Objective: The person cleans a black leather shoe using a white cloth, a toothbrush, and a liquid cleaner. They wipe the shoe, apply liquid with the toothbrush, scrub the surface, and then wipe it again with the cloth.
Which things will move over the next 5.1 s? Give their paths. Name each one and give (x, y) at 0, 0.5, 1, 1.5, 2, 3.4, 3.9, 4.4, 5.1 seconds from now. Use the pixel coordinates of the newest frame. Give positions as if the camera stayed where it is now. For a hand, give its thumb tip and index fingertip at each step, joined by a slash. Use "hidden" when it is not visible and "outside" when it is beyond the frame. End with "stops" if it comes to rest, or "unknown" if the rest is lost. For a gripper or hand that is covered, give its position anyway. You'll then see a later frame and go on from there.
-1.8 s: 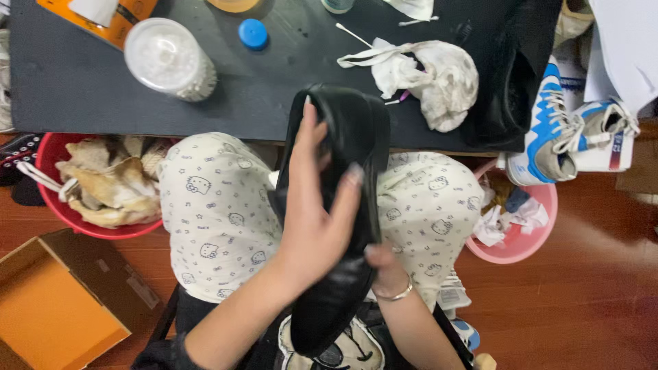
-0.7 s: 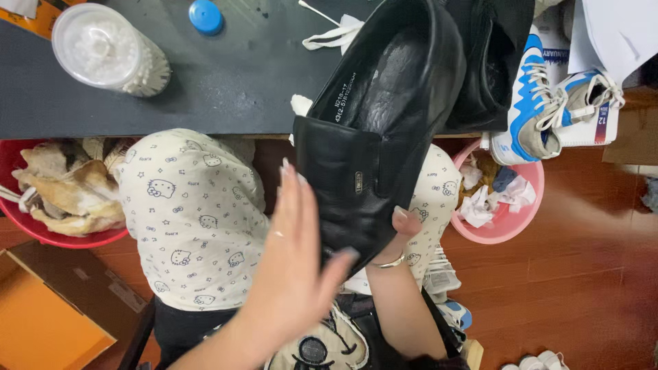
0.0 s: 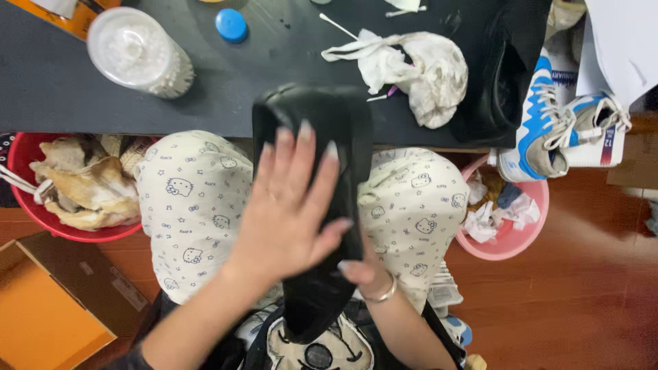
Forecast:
black leather shoe: (317, 206) (366, 151) (324, 209) (361, 170) (314, 286) (332, 228) (355, 196) (344, 201) (339, 208)
white cloth: (297, 150) (336, 162) (375, 174) (383, 194) (391, 214) (367, 314) (314, 202) (320, 197) (290, 206)
left hand: (351, 217)/(324, 146) (379, 271)/(374, 193) (300, 169)/(309, 138) (351, 301)/(353, 257) (278, 265)/(290, 271) (298, 223)/(320, 229) (284, 240)/(316, 213) (287, 237)/(326, 208) (241, 228)/(298, 206)
right hand: (347, 269)/(338, 199) (351, 233)/(351, 201) (316, 281)/(338, 214) (321, 272)/(332, 218) (387, 262)/(404, 232) (403, 290)/(403, 256) (323, 242)/(325, 213) (336, 235)/(343, 203) (311, 243)/(305, 213)

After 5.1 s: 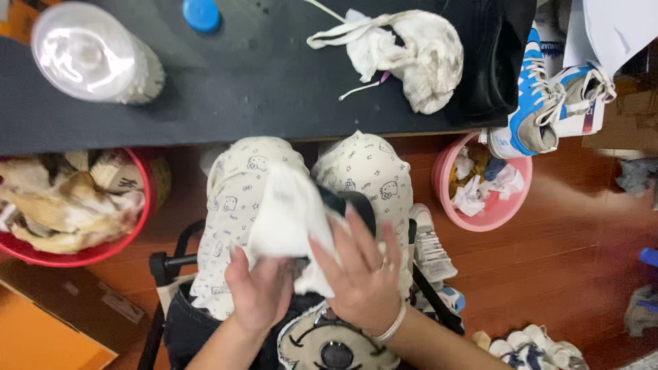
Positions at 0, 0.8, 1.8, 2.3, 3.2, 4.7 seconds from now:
black leather shoe: (339, 211) (218, 310) (331, 177) (356, 174) (321, 207) (327, 205)
white cloth: (290, 218) (342, 100) (314, 91) (332, 89) (370, 85) (377, 113)
left hand: (235, 243)/(293, 210) outside (246, 204)/(269, 193) (289, 227)/(316, 216) (285, 237)/(302, 236) (283, 251)/(305, 242)
right hand: (316, 255)/(309, 226) (350, 111)/(348, 76) (454, 152)/(421, 113) (437, 117)/(391, 98) (357, 121)/(342, 87) (396, 157)/(360, 141)

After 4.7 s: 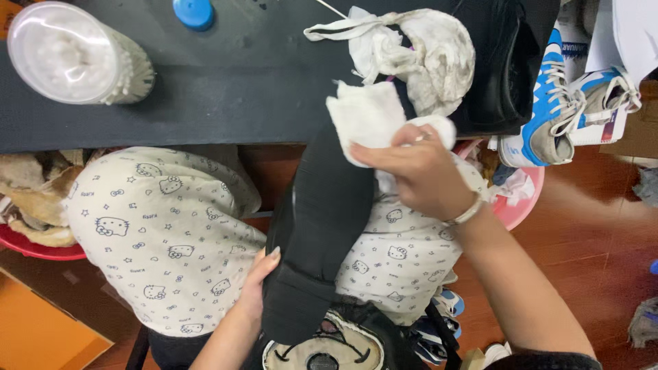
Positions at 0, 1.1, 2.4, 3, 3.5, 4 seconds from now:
black leather shoe: (324, 211) (374, 145) (258, 165) (257, 180) (270, 169) (264, 154)
black leather shoe: (509, 62) (509, 62) (530, 96) (473, 161) (428, 161) (368, 135)
white cloth: (372, 121) hidden (520, 252) (521, 319) (418, 307) (377, 252)
left hand: (277, 258)/(300, 248) (398, 272)/(353, 163) (295, 185)/(300, 153) (273, 198)/(277, 152) (224, 235)/(230, 161) (232, 213)/(234, 141)
right hand: (392, 167)/(354, 151) (392, 133)/(355, 95) (534, 198)/(523, 185) (488, 264)/(494, 259) (429, 299)/(463, 318) (364, 266)/(388, 269)

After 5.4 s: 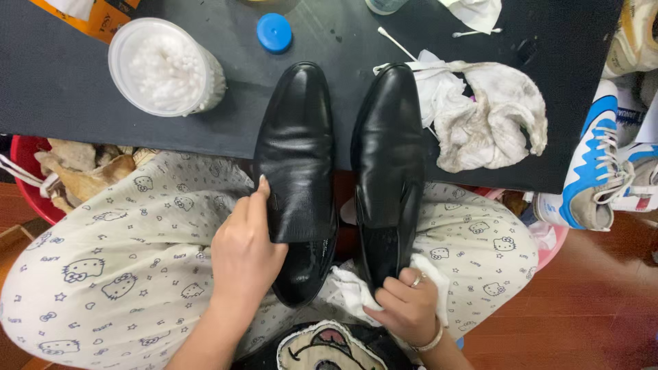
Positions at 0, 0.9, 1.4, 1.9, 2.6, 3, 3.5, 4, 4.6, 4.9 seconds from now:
black leather shoe: (296, 180) (289, 200) (263, 234) (258, 314) (319, 311) (403, 223) hidden outside outside outside
black leather shoe: (389, 170) (387, 184) (435, 241) (525, 51) stops
white cloth: (380, 293) (380, 275) (406, 293) (415, 231) (597, 57) (603, 28) stops
left hand: (268, 229)/(263, 183) (278, 204)/(252, 191) (239, 207)/(230, 203) (254, 232)/(249, 227) (322, 214)/(318, 174) (319, 205)/(313, 139) (407, 217)/(419, 87) (347, 132)/(387, 158) (339, 109)/(352, 135) (359, 133)/(350, 150)
right hand: (367, 309)/(387, 303) (360, 287)/(378, 282) (410, 274)/(422, 267) (434, 216)/(432, 206) outside (540, 248)/(461, 132) (505, 213)/(447, 145) outside/(632, 13) outside/(657, 44) outside

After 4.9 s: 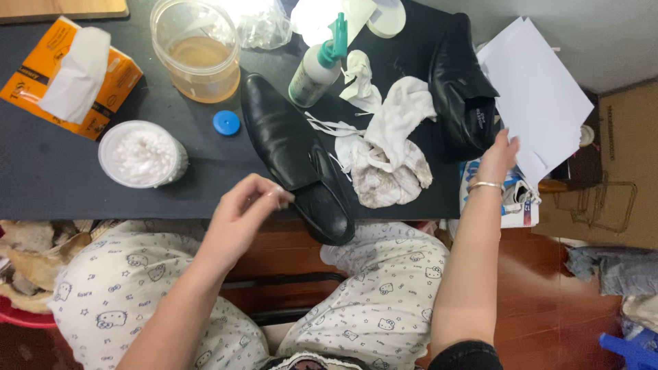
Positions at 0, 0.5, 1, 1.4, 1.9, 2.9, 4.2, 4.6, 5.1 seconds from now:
black leather shoe: (298, 159) (299, 170) (277, 185) (272, 191) (285, 196) (273, 168) (258, 182) stops
white cloth: (401, 115) (409, 115) (481, 111) (480, 112) (487, 134) (455, 111) stops
purple and black toothbrush: hidden hidden hidden hidden hidden hidden (432, 107) (390, 103) (403, 110)
clear plastic jar of amber liquid: (197, 51) (197, 51) (197, 51) (197, 51) (197, 51) (197, 51) (194, 52) (211, 61) (209, 82)
left hand: (280, 193)/(278, 205) (300, 202)/(285, 207) (219, 215)/(215, 213) (216, 208)/(212, 202) (225, 199)/(235, 184) (216, 190)/(229, 156) (235, 83)/(120, 16) (236, 99)/(141, 18) (240, 121)/(138, 56)
right hand: (508, 125)/(516, 131) (387, 138)/(394, 125) (507, 121)/(510, 111) (515, 130)/(538, 123) (545, 144)/(538, 125) (416, 136)/(422, 136) (408, 108)/(463, 64) (379, 108)/(392, 83) (392, 110)/(387, 107)

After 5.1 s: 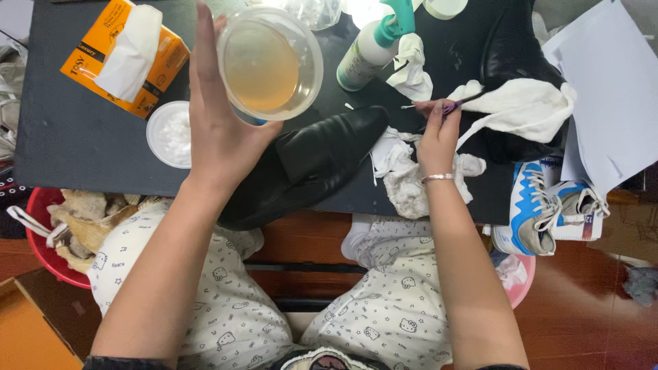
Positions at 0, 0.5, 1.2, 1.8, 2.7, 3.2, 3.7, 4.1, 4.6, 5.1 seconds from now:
black leather shoe: (303, 164) (303, 164) (303, 164) (303, 164) (303, 164) (303, 164) (303, 164) (303, 164) (306, 184) (297, 181)
purple and black toothbrush: (452, 106) (402, 114) (324, 114) (324, 105) (368, 131) (392, 172) (366, 177) (361, 189) (375, 170) (333, 195)
clear plastic jar of amber liquid: (267, 67) (269, 71) (271, 80) (275, 86) (285, 81) (285, 79) (264, 51) stops
left hand: (291, 108)/(211, 39) (284, 112)/(229, 44) (254, 110)/(276, 57) (262, 115)/(281, 61) (266, 107)/(269, 52) (285, 103)/(262, 63) (273, 127)/(229, 87) (284, 183)/(266, 162) (277, 155)/(303, 167) (265, 190)/(295, 186)
right hand: (440, 105)/(435, 102) (386, 139)/(404, 115) (346, 139)/(340, 125) (349, 135)/(337, 121) (398, 153)/(393, 138) (412, 200)/(412, 183) (381, 204)/(385, 184) (363, 210)/(365, 187) (376, 197)/(376, 174) (363, 226)/(356, 201)

